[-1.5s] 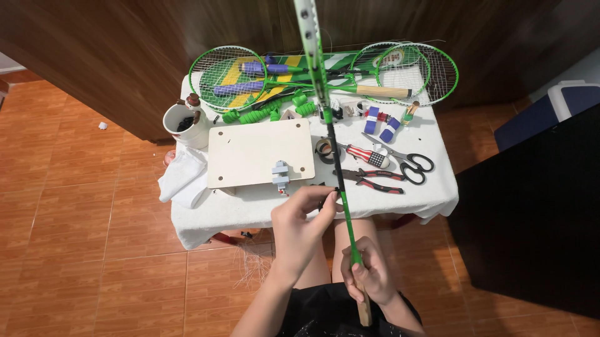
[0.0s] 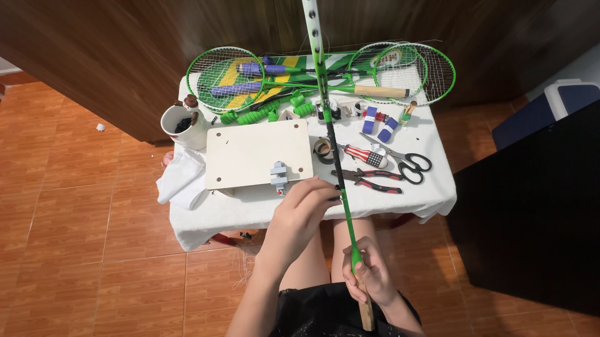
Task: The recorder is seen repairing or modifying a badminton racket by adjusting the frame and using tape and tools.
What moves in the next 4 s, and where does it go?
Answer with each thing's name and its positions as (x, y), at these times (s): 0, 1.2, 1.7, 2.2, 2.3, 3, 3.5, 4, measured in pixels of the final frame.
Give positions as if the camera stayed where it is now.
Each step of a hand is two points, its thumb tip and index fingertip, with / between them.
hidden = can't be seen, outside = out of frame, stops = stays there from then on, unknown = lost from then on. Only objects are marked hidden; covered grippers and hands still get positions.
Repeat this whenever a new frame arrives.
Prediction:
green and white badminton racket: (327, 112) (314, 111) (305, 110) (307, 113) (304, 113) (335, 110) (331, 110) (326, 115)
strip of black tape: (338, 190) (328, 184) (318, 185) (321, 189) (318, 190) (337, 188) (337, 186) (332, 189)
left hand: (327, 205)/(333, 191) (318, 188)/(319, 187) (303, 183)/(315, 180) (319, 190)/(313, 188) (317, 193)/(312, 189) (328, 187)/(335, 191) (337, 194)/(335, 183) (326, 185)/(331, 188)
right hand: (361, 260)/(347, 255) (353, 246)/(334, 251) (350, 251)/(330, 262) (348, 251)/(329, 254) (347, 251)/(328, 255) (352, 265)/(341, 271) (349, 265)/(338, 270) (350, 263)/(336, 273)

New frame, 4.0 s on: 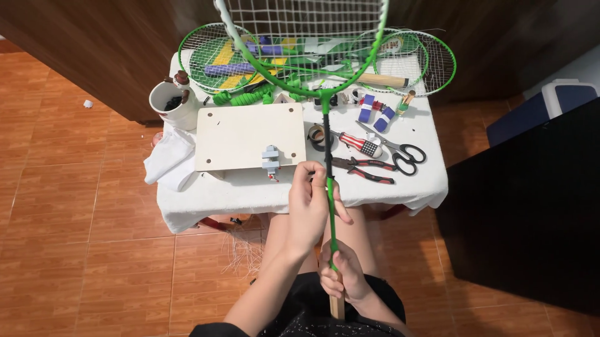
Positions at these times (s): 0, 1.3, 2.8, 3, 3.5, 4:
green and white badminton racket: (325, 99) (336, 98) (351, 99) (369, 98) (348, 104) (352, 105)
strip of black tape: (327, 174) (330, 178) (330, 181) (341, 183) stops
left hand: (322, 169)/(327, 173) (335, 184)/(330, 170) (330, 191)/(330, 172) (336, 204)/(336, 174) (340, 189)/(336, 179) (338, 187)/(336, 160)
right hand: (341, 250)/(327, 260) (336, 251)/(329, 236) (363, 238)/(339, 258) (369, 235)/(346, 255) (361, 241)/(337, 263) (361, 242)/(337, 264)

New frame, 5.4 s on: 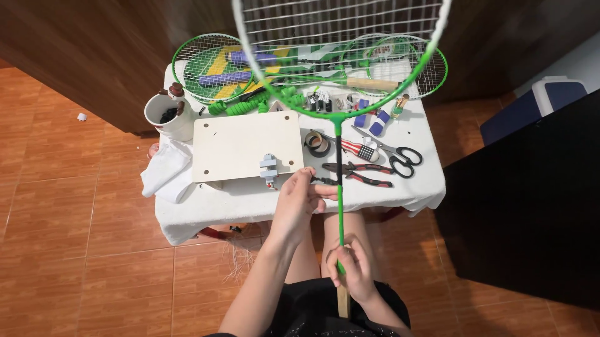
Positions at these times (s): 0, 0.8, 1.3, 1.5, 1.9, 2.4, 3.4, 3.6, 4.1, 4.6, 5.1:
green and white badminton racket: (337, 122) (340, 120) (358, 116) (350, 117) (349, 118) (352, 119) (333, 124) (330, 122) (353, 113) (357, 115) (331, 118)
strip of black tape: (324, 181) (323, 191) (345, 193) (340, 191) (343, 184) (346, 187) (330, 179) (329, 177) (345, 184) (351, 188) (336, 182)
left hand: (305, 169)/(316, 175) (329, 196)/(314, 159) (328, 204)/(333, 190) (332, 203)/(336, 195) (332, 192)/(336, 182) (342, 193)/(345, 184) (326, 180)/(328, 179) (325, 179)/(325, 180) (336, 191)/(337, 178) (350, 204)/(344, 176) (329, 177)/(333, 177)
right hand: (342, 245)/(336, 247) (341, 246)/(333, 253) (350, 243)/(340, 250) (347, 244)/(338, 251) (347, 244)/(338, 250) (347, 246)/(338, 254) (345, 245)/(331, 253) (351, 246)/(339, 259) (357, 249)/(342, 244) (359, 249)/(344, 245) (348, 245)/(343, 248)

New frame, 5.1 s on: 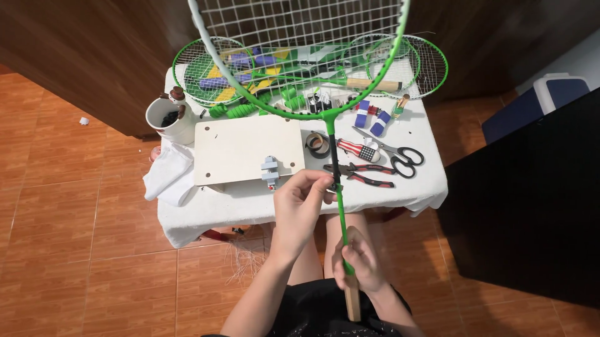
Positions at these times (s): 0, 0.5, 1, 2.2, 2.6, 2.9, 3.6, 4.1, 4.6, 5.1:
green and white badminton racket: (329, 119) (307, 118) (329, 114) (333, 122) (328, 121) (322, 121) (333, 119) (324, 120) (317, 125) (312, 126)
strip of black tape: (335, 183) (312, 174) (326, 173) (334, 171) (331, 170) (327, 171) (333, 173) (320, 189) (337, 186) (334, 181)
left hand: (327, 179)/(332, 179) (306, 169)/(314, 172) (318, 171)/(325, 174) (328, 175)/(331, 174) (325, 174)/(326, 175) (318, 171)/(322, 172) (322, 176)/(327, 176) (331, 200)/(322, 183) (326, 196)/(330, 183) (335, 194)/(327, 169)
right hand: (348, 247)/(343, 250) (334, 237)/(325, 236) (345, 237)/(334, 250) (350, 238)/(338, 254) (345, 242)/(337, 243) (354, 241)/(338, 250) (358, 241)/(339, 244) (350, 240)/(331, 241) stops

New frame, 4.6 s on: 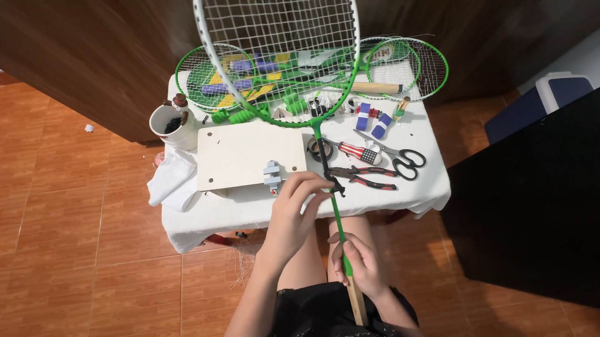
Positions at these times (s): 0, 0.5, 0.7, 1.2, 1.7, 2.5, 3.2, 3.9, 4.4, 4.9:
green and white badminton racket: (316, 126) (312, 128) (309, 129) (311, 128) (305, 130) (312, 137) (311, 134) (320, 138) (327, 136) (325, 140)
strip of black tape: (336, 186) (333, 181) (333, 180) (320, 175) (322, 178) (315, 178) (313, 177) (326, 190) (332, 196) (334, 194)
left hand: (325, 197)/(329, 183) (334, 194)/(325, 169) (323, 184)/(321, 176) (315, 184)/(321, 173) (324, 184)/(312, 174) (310, 178)/(313, 177) (306, 177)/(310, 175) (326, 205)/(316, 181) (321, 204)/(333, 186) (312, 205)/(336, 196)
right hand: (348, 241)/(330, 244) (347, 241)/(329, 243) (345, 242)/(328, 244) (347, 240)/(329, 242) (344, 241)/(327, 240) (336, 250)/(330, 242) (345, 242)/(332, 252) (344, 250)/(340, 247) (349, 251)/(345, 248) (349, 254)/(344, 252)

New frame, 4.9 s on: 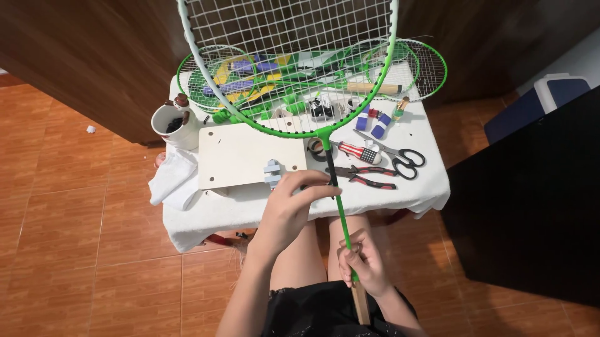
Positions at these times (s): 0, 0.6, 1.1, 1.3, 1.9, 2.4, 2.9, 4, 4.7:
green and white badminton racket: (324, 137) (327, 138) (335, 133) (333, 131) (330, 139) (329, 113) (339, 116) (327, 114) (314, 122)
strip of black tape: (333, 188) (332, 187) (335, 185) (336, 184) (330, 179) (326, 160) (331, 161) (322, 159) (316, 162)
left hand: (311, 200)/(335, 189) (327, 193)/(326, 184) (336, 194)/(327, 176) (339, 195)/(335, 171) (322, 176)/(327, 181) (312, 158)/(323, 161) (316, 158)/(330, 162) (315, 177)/(315, 155) (312, 169)/(313, 163)
right hand: (349, 249)/(344, 248) (350, 248)/(343, 248) (353, 246)/(345, 244) (351, 244)/(344, 239) (338, 245)/(342, 234) (354, 232)/(337, 240) (346, 230)/(339, 236) (343, 222)/(323, 230) (338, 226)/(320, 232)

